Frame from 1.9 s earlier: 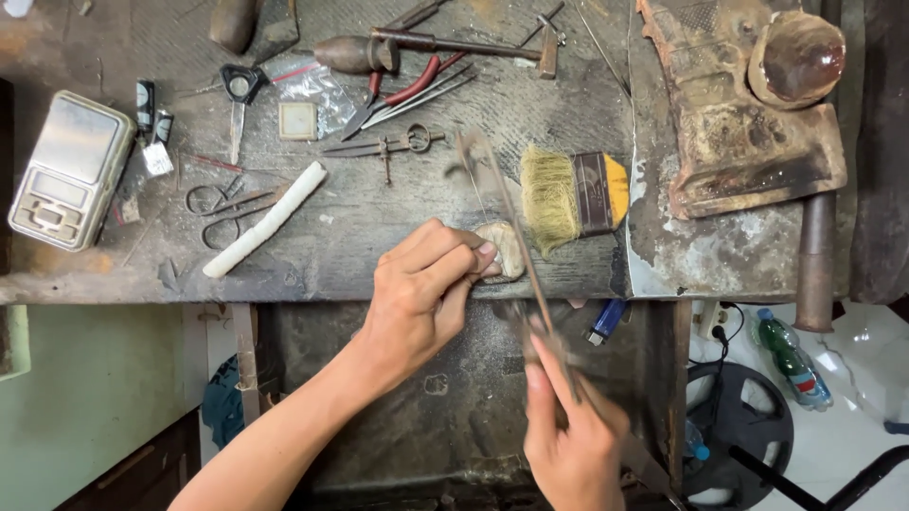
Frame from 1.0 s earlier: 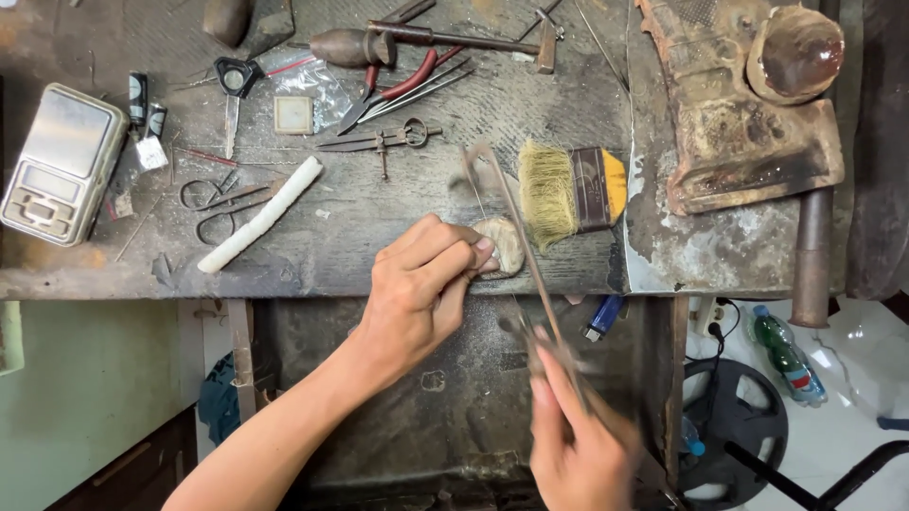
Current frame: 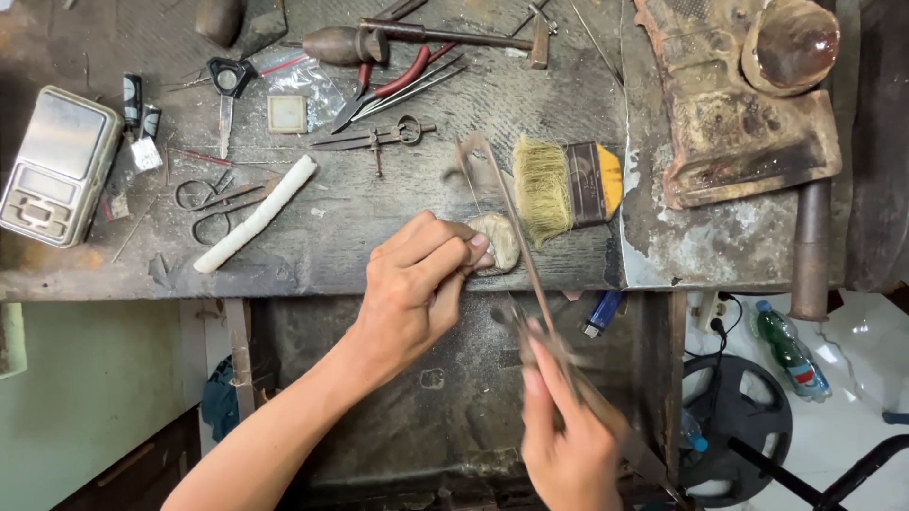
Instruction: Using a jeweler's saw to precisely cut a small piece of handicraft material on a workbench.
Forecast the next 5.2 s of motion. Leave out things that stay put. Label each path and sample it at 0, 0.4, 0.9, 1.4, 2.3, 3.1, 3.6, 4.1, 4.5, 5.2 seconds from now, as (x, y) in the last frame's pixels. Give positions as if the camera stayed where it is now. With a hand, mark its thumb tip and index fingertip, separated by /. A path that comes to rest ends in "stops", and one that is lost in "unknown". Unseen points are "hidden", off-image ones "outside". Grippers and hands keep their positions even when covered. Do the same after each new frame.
jeweler's saw: (535, 284) (527, 263) (549, 320) (529, 271) (538, 294) (529, 290) (542, 301) (530, 297) (545, 326) (546, 326)
right hand: (534, 379)/(536, 347) (525, 370)/(528, 338) (542, 395)/(542, 363) (528, 374)/(530, 339) (537, 380)/(539, 347) (530, 378)/(529, 346) (539, 385)/(539, 350) (533, 381)/(534, 347) (550, 399)/(544, 368) (544, 396)/(545, 364)

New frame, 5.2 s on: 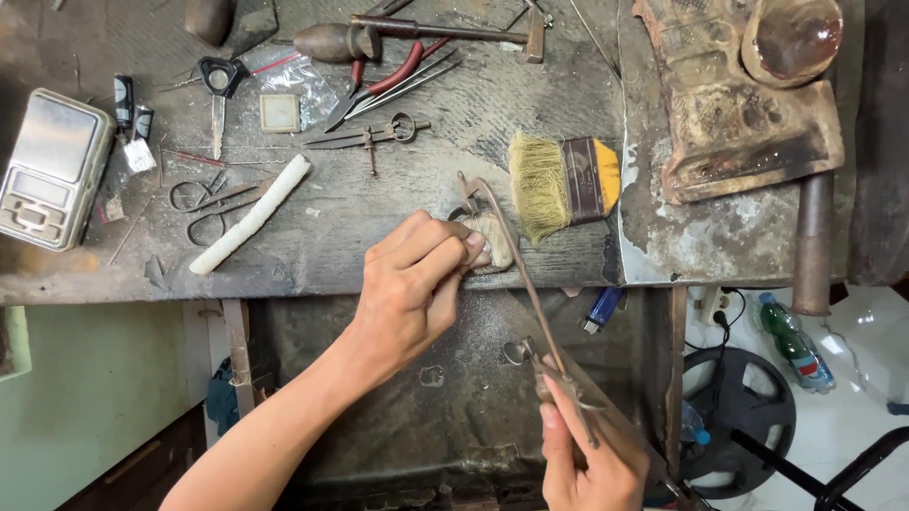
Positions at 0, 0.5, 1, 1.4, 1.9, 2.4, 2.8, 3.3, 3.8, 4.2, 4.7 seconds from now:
jeweler's saw: (543, 324) (521, 269) (590, 279) (590, 275) (590, 276) (595, 278) (599, 276) (560, 288) (467, 316) (561, 293) (604, 277)
small silver ring: hidden hidden (483, 246) (481, 243) (480, 241) (474, 240) (414, 237) (380, 205) (380, 205) (380, 205) (484, 239)
white wax stick: (254, 217) (254, 217) (254, 217) (254, 217) (254, 217) (254, 217) (254, 217) (322, 239) (392, 320) (236, 182) (202, 168)
left hand: (471, 242)/(462, 263) (475, 243)/(463, 265) (480, 254)/(472, 241) (478, 250)/(474, 234) (480, 251)/(474, 232) (477, 251)/(462, 215) (414, 253)/(415, 215) (316, 273)/(318, 244) (378, 327)/(403, 297) (317, 236)/(319, 200) (483, 242)/(489, 224)
right hand: (541, 394)/(542, 362) (525, 368)/(526, 334) (570, 389)/(569, 366) (568, 384)/(571, 362) (568, 381)/(571, 362) (568, 385)/(574, 361) (572, 389)/(579, 363) (539, 408)/(549, 378) (497, 414)/(489, 390) (535, 401)/(542, 375) (558, 391)/(569, 360)

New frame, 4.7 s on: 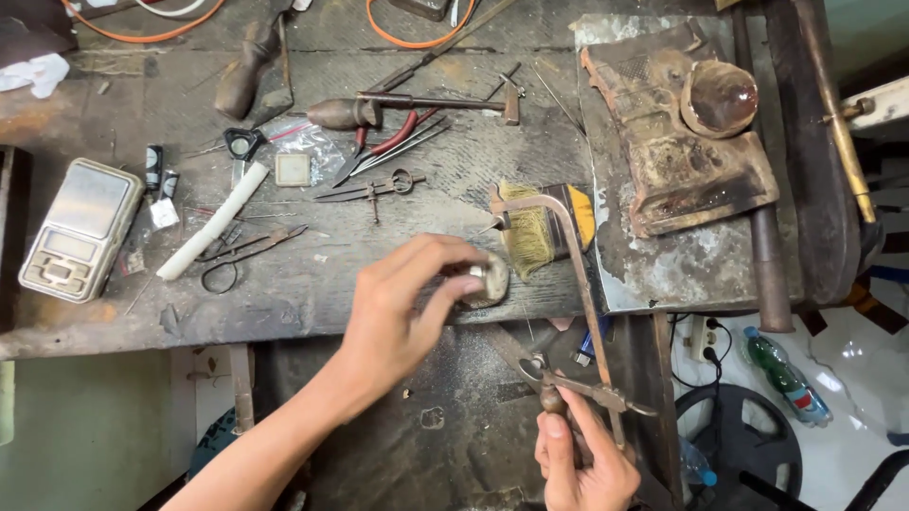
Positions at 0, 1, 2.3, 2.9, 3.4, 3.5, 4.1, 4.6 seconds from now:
jeweler's saw: (587, 308) (550, 301) (519, 290) (516, 285) (519, 311) (522, 327) (515, 315) (519, 317)
left hand: (476, 276)/(481, 260) (479, 281)/(469, 273) (473, 286)/(470, 285) (471, 283)/(478, 283) stops
right hand: (555, 420)/(563, 389) (535, 410)/(540, 380) (504, 390)/(507, 365) (510, 387)/(513, 364) (493, 403)/(496, 381) (500, 424)/(501, 400) (506, 420)/(508, 393) (511, 418)/(514, 386)

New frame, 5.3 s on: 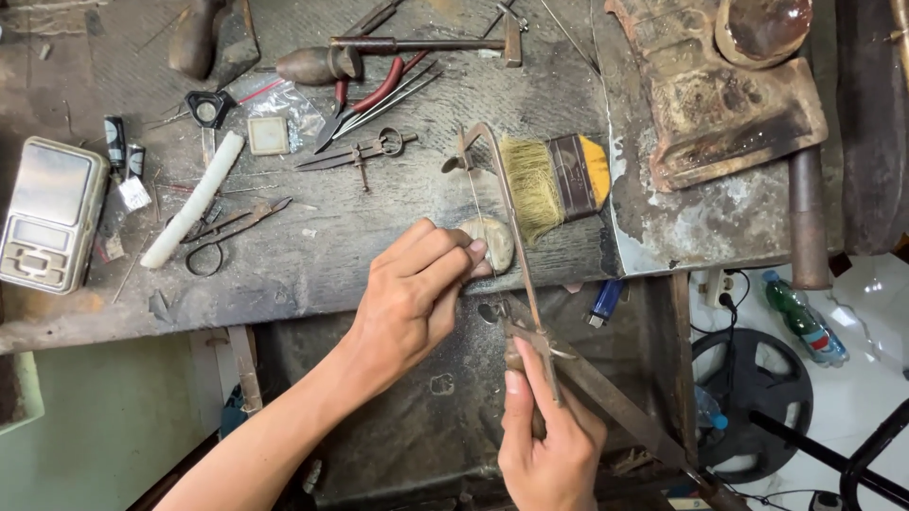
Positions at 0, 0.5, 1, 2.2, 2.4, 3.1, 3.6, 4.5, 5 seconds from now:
jeweler's saw: (523, 265) (538, 322) (535, 315) (525, 263) (545, 311) (541, 311) (519, 269) (538, 309) (520, 281)
right hand: (518, 390)/(522, 356) (531, 414)/(530, 382) (533, 412)/(532, 388) (532, 372)/(529, 339) (549, 400)/(541, 371) (547, 402)/(536, 370) (527, 374)/(523, 341) (542, 394)/(538, 365) (528, 384)/(526, 353)

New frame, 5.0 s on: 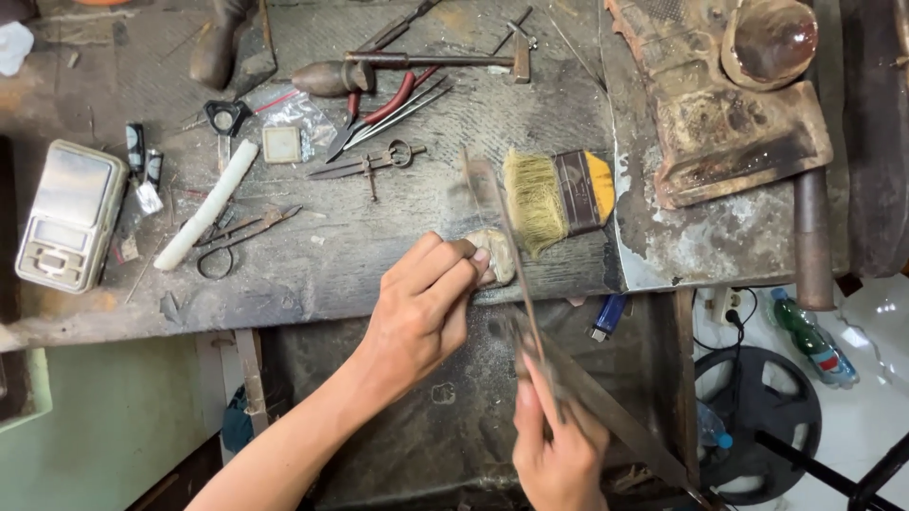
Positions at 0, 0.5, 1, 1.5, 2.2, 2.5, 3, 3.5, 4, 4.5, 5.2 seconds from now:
jeweler's saw: (524, 291) (540, 332) (526, 282) (544, 333) (549, 327) (546, 333) (530, 283) (544, 336) (528, 292) (536, 334) (535, 324)
right hand: (529, 393)/(528, 362) (540, 410)/(535, 379) (528, 386)/(526, 351) (542, 417)/(539, 386) (540, 415)/(538, 380) (541, 420)/(539, 388) (527, 387)/(529, 354) (542, 416)/(541, 382) (528, 391)/(528, 355) (536, 421)/(536, 388) (542, 416)/(536, 385)

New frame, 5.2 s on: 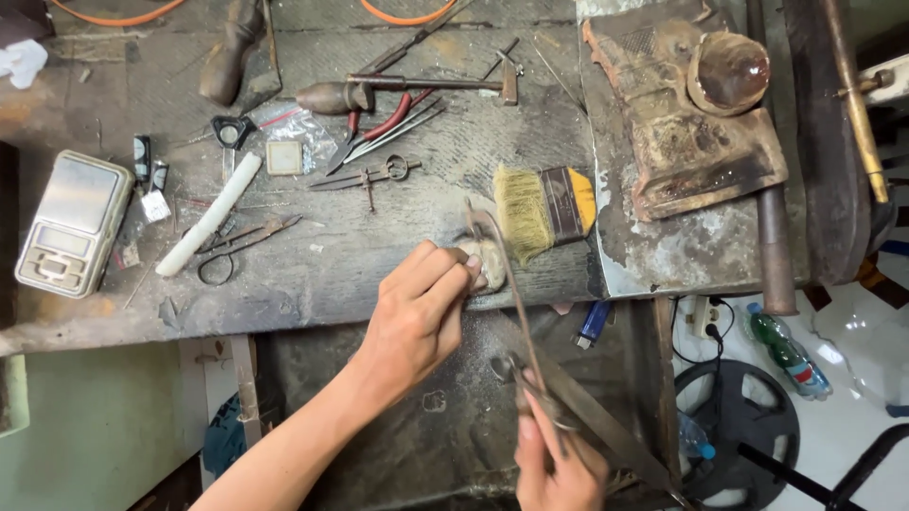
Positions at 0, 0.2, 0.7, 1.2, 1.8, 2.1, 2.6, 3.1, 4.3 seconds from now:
jeweler's saw: (524, 329) (557, 316) (527, 282) (504, 287) (527, 276) (525, 276) (526, 271) (530, 277) (663, 360)
left hand: (463, 271)/(462, 287) (471, 273)/(465, 285) (475, 272)/(475, 264) (473, 271)/(467, 271) (477, 271)/(464, 283) stops
right hand: (531, 417)/(525, 388) (550, 417)/(545, 388) (538, 384)/(537, 353) (519, 373)/(525, 345) (511, 384)/(513, 356) (500, 381)/(502, 353) (493, 380)/(499, 348) (491, 383)/(498, 354) (534, 414)/(536, 386)

